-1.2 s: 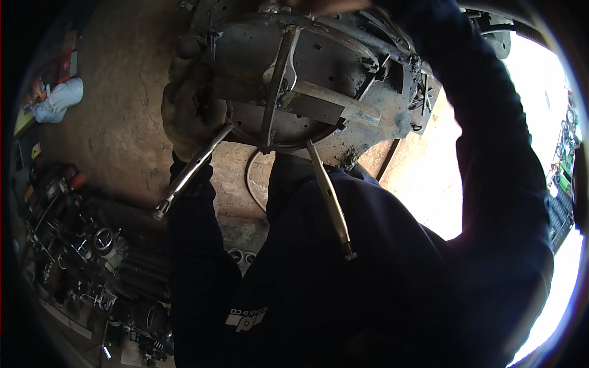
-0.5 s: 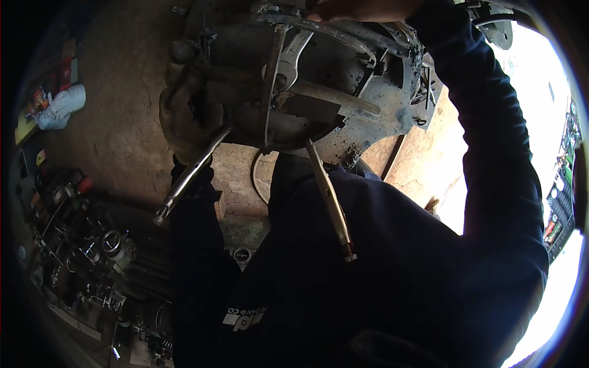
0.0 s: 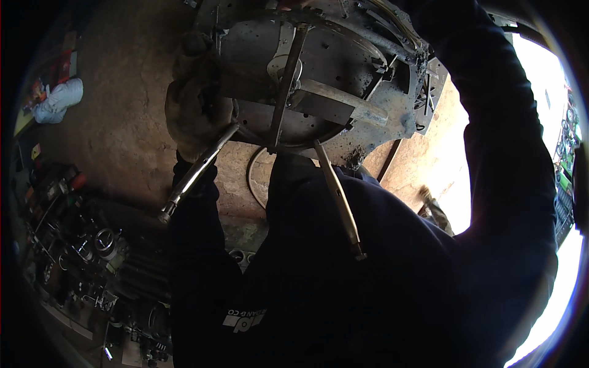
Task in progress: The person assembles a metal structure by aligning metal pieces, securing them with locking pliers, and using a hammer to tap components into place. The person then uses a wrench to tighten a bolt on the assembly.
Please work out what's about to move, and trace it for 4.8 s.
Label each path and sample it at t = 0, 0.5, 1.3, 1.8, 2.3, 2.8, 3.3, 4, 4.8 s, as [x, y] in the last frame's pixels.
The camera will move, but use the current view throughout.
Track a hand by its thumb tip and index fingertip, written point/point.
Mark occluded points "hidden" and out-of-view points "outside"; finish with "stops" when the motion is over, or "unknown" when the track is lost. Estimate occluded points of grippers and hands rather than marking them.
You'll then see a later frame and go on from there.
silver open-end wrench: [286, 41] [286, 44] [307, 45] [273, 43] [273, 42] [284, 42] [328, 41] [278, 46] [312, 45]
left hand: [225, 78]/[215, 63] [222, 83]/[205, 69] [217, 79]/[208, 64] [209, 84]/[204, 72] [219, 78]/[205, 66] [219, 77]/[210, 64] [220, 78]/[206, 68] [214, 76]/[203, 71] [212, 79]/[204, 69]
right hand: [282, 5]/outside [289, 5]/[287, 2] [326, 11]/[325, 7] [258, 13]/[261, 6] [253, 8]/[257, 4] [271, 17]/[274, 1] [361, 19]/[358, 18] [276, 4]/outside [343, 19]/[344, 11]

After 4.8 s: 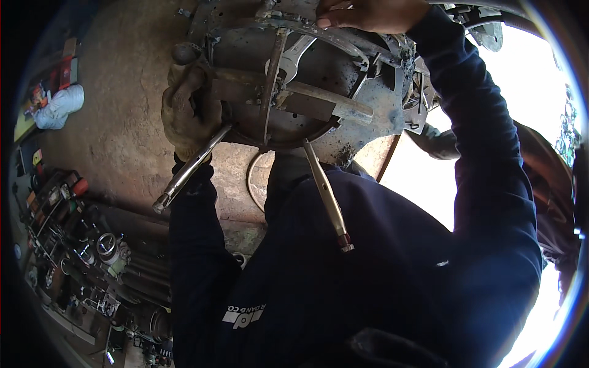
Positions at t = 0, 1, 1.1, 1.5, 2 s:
silver open-end wrench: [300, 47] [317, 44] [322, 35] [294, 43] [263, 45]
right hand: [328, 21]/[330, 13] [344, 21]/[344, 17] [346, 15]/[348, 11] [302, 10]/[305, 4] [246, 16]/[251, 13]

